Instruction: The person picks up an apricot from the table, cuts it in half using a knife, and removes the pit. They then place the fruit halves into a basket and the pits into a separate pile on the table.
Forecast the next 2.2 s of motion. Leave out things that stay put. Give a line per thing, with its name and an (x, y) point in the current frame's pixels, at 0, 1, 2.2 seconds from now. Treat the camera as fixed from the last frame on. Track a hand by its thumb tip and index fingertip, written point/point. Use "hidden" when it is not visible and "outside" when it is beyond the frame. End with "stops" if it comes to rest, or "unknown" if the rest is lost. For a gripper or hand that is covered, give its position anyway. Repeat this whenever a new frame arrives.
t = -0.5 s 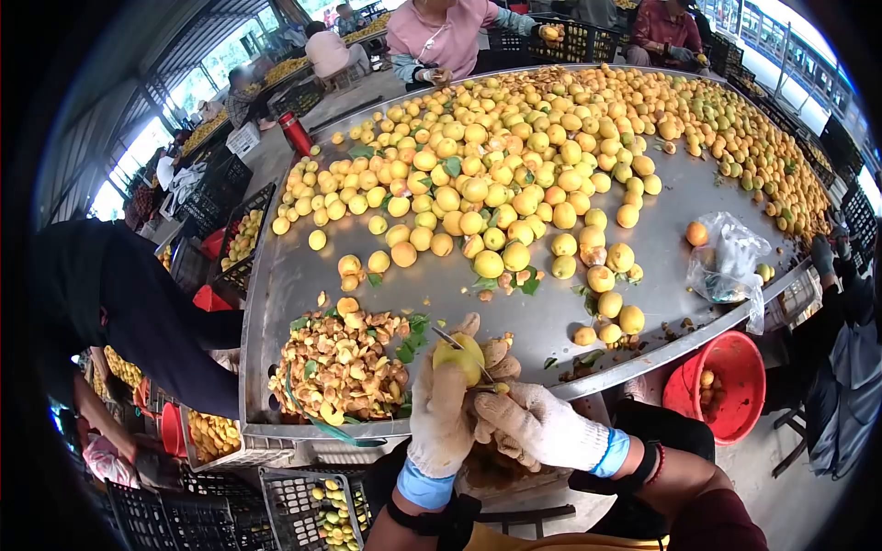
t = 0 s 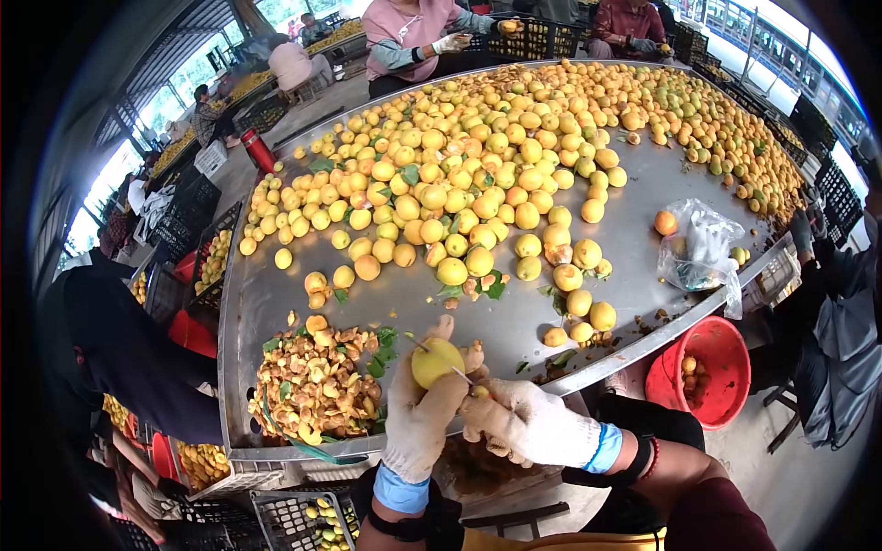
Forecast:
left hand: (450, 373)/(447, 332) (406, 358)/(469, 341) (464, 363)/(452, 328)
right hand: (465, 404)/(481, 439) (465, 413)/(479, 418) (468, 406)/(474, 422)

